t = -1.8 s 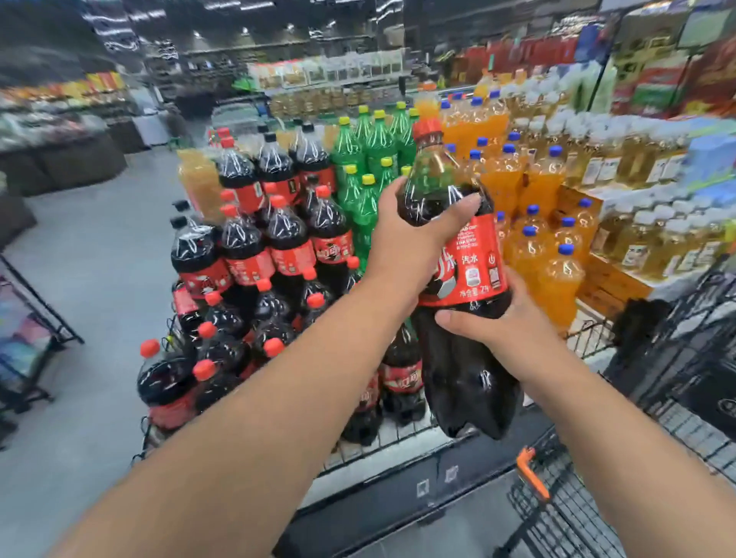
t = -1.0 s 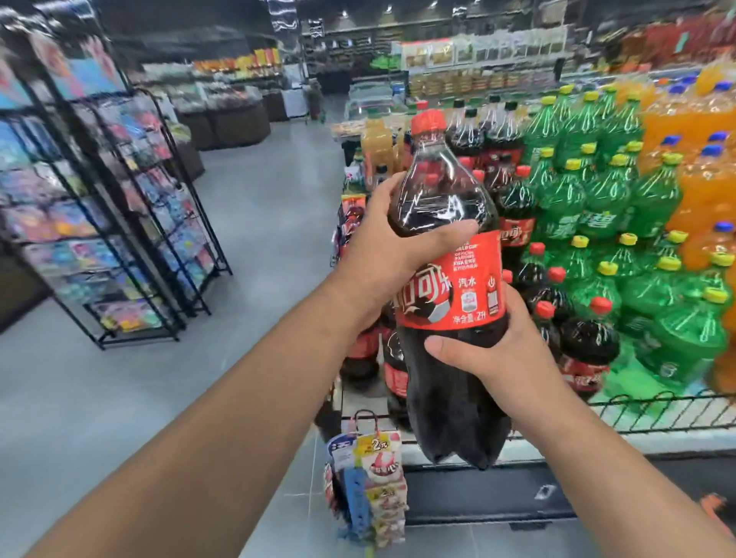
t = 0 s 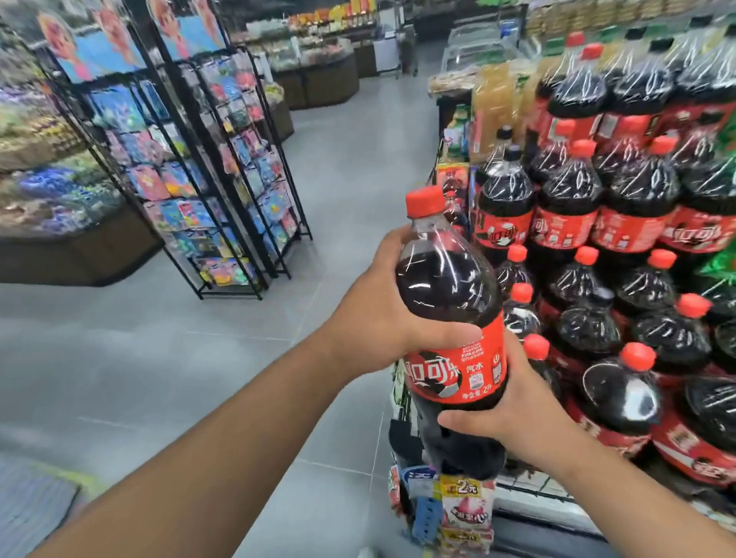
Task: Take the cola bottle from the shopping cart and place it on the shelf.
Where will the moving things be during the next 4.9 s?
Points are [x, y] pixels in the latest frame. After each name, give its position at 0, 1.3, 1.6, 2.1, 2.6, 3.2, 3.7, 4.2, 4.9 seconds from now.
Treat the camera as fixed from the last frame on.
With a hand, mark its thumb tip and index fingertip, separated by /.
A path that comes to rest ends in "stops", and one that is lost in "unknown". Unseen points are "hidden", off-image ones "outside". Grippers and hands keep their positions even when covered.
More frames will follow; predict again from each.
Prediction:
large red-capped cola bottle: [453, 345] [458, 398] [455, 403] [453, 408] [451, 404] [447, 391] [439, 393] stops
left hand: [476, 342]/[436, 233] [434, 416]/[457, 337] [433, 420]/[455, 347] [438, 423]/[456, 353] [433, 421]/[450, 346] [426, 412]/[438, 340] [393, 359]/[400, 293] [338, 290]/[345, 233] [304, 235]/[317, 199]
right hand: [438, 433]/[470, 318] [409, 422]/[466, 387] [413, 434]/[465, 397] [415, 435]/[465, 401] [415, 431]/[461, 397] [423, 430]/[457, 385] [427, 396]/[460, 323] [383, 312]/[406, 245] [335, 252]/[362, 206]

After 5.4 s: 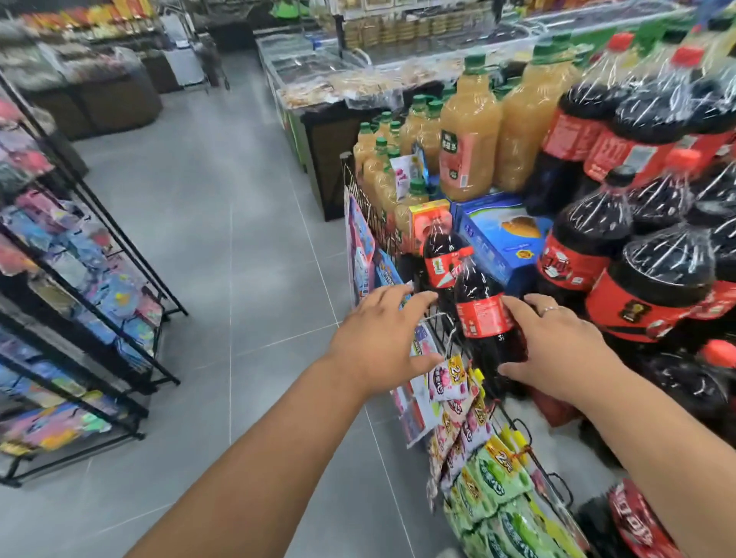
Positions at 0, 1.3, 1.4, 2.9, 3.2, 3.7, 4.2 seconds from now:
red-capped cola bottle: [485, 320] [477, 299] [478, 301] [576, 398] [595, 416] [602, 416] [608, 421]
left hand: [441, 353]/[433, 287] [467, 286]/[486, 255] [468, 286]/[488, 255] [558, 402]/[598, 354] [575, 417]/[619, 370] [586, 420]/[630, 370] [592, 423]/[638, 374]
right hand: [489, 369]/[501, 293] [455, 316]/[508, 286] [454, 316]/[509, 290] [529, 387]/[610, 394] [545, 398]/[635, 413] [550, 403]/[640, 417] [555, 407]/[640, 419]

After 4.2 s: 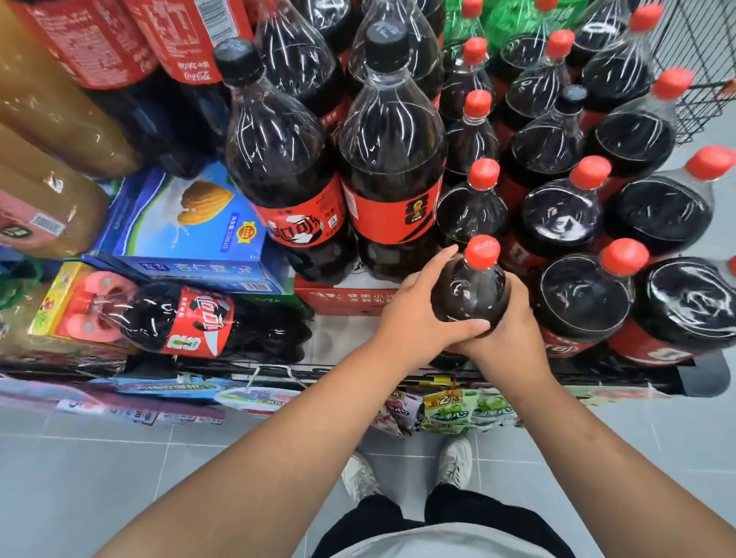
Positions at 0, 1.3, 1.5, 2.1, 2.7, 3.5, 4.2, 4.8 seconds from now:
red-capped cola bottle: [469, 297] [453, 304] stops
red-capped cola bottle: [198, 322] [198, 322] [198, 322] [218, 313] [223, 307] [283, 305] [334, 306] [378, 308]
left hand: [481, 326]/[454, 246] [293, 320]/[281, 257] [225, 345]/[211, 287] [124, 358]/[81, 317] [161, 333]/[135, 311] [208, 325]/[192, 298] [270, 324]/[266, 281] [338, 313]/[332, 271]
right hand: [443, 340]/[488, 276] [341, 361]/[355, 280] [284, 371]/[286, 295] [170, 362]/[179, 290] [178, 359]/[190, 281] [213, 359]/[258, 283] [263, 356]/[301, 292] [314, 347]/[352, 293]

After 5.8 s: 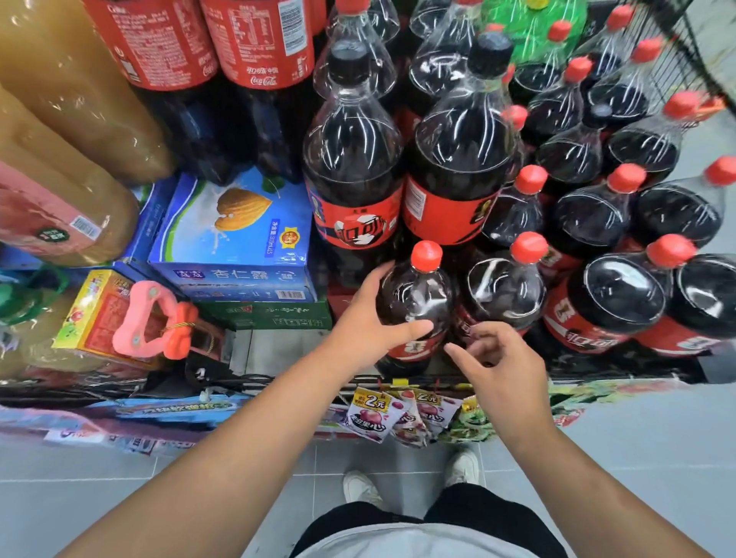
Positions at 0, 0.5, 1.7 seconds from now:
red-capped cola bottle: [413, 311] [414, 306] [441, 309]
left hand: [433, 330]/[397, 266] [434, 348]/[389, 272] [459, 353]/[417, 276]
right hand: [446, 347]/[467, 330] [463, 341]/[544, 278] [486, 320]/[564, 268]

